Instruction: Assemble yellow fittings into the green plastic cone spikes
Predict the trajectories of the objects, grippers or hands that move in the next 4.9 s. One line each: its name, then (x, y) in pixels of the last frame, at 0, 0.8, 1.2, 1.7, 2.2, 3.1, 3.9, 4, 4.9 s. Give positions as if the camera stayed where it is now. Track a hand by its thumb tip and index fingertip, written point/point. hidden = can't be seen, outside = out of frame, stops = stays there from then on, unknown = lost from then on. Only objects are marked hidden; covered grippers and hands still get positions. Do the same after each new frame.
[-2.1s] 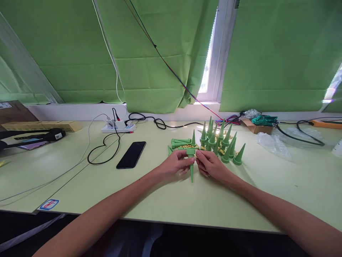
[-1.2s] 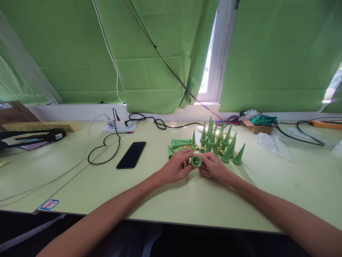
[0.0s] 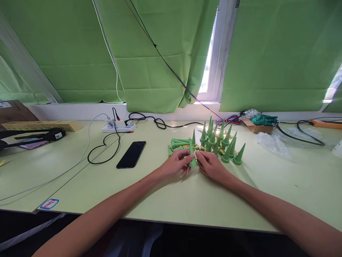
left hand: (196, 155)/(192, 163) (194, 151)/(191, 162) (194, 153)/(192, 164) (194, 154)/(192, 165) (194, 154)/(192, 166) (194, 154)/(195, 158) (181, 148)/(185, 147) (180, 147)/(184, 147) (175, 142)/(177, 144)
right hand: (195, 152)/(202, 164) (191, 160)/(203, 167) (189, 165)/(200, 171) (188, 166)/(198, 172) (189, 166)/(197, 172) (190, 164)/(198, 169) (194, 159)/(199, 164) (195, 159)/(199, 163) (199, 154)/(199, 159)

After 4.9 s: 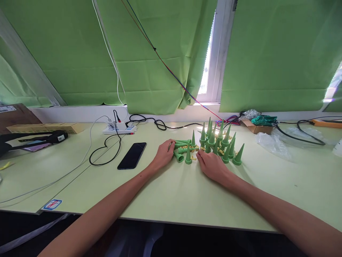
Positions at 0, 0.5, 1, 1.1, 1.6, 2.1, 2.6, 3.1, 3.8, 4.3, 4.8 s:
small yellow fitting: hidden hidden hidden hidden hidden hidden (186, 139) (186, 131) (196, 152) (197, 149) (198, 149)
left hand: (175, 143)/(177, 145) (178, 143)/(180, 145) (184, 143)/(187, 147) (185, 144)/(186, 148) (185, 146)/(184, 150) (184, 143)/(187, 147) (187, 139)/(187, 141) (186, 132)/(185, 133) (191, 155)/(194, 158) (190, 151)/(190, 153) (191, 153)/(189, 146)
right hand: (199, 155)/(199, 159) (199, 156)/(199, 160) (199, 158)/(199, 161) (199, 158)/(199, 161) (199, 159)/(199, 162) (199, 159)/(199, 162) (198, 161)/(198, 161) (198, 160)/(199, 161) (198, 150)/(201, 161) (198, 150)/(197, 154) (200, 148)/(200, 151)

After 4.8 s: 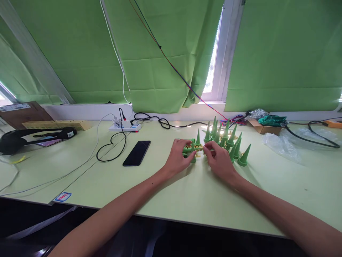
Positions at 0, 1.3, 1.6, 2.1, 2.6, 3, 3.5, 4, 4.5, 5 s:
green plastic cone spike: (193, 157) (196, 154) (193, 151) (190, 150) (191, 153) (191, 153) (191, 155) (192, 154) (191, 155) (190, 152)
left hand: (195, 152)/(193, 145) (201, 158)/(195, 162) (201, 154)/(194, 157) (198, 153)/(195, 154) (198, 154)/(197, 156) (197, 154)/(197, 155) (195, 155)/(198, 155) (197, 155)/(198, 155) (197, 155)/(198, 155) (197, 153)/(195, 153)

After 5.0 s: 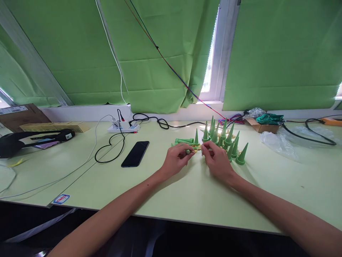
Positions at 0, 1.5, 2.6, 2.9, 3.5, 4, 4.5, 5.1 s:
small yellow fitting: (194, 151) (194, 153) (194, 155) (194, 156) (192, 154) (193, 156) stops
small yellow fitting: (200, 148) (196, 150) (196, 151) stops
right hand: (202, 146)/(202, 151) (198, 151)/(195, 155) (197, 152)/(198, 158) (198, 151)/(201, 160) (197, 152)/(197, 156) (198, 152)/(203, 161) (197, 152)/(206, 162) (197, 152)/(200, 160)

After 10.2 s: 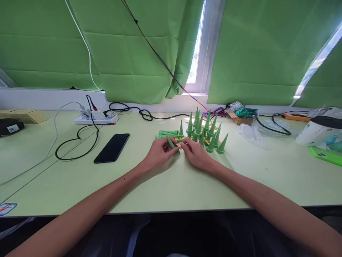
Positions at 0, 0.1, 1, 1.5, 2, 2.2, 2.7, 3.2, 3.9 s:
left hand: (181, 147)/(178, 148) (181, 147)/(178, 148) (181, 148)/(179, 148) (180, 150)/(179, 150) (179, 150)/(178, 151) (179, 150)/(178, 151) (178, 150)/(179, 152) stops

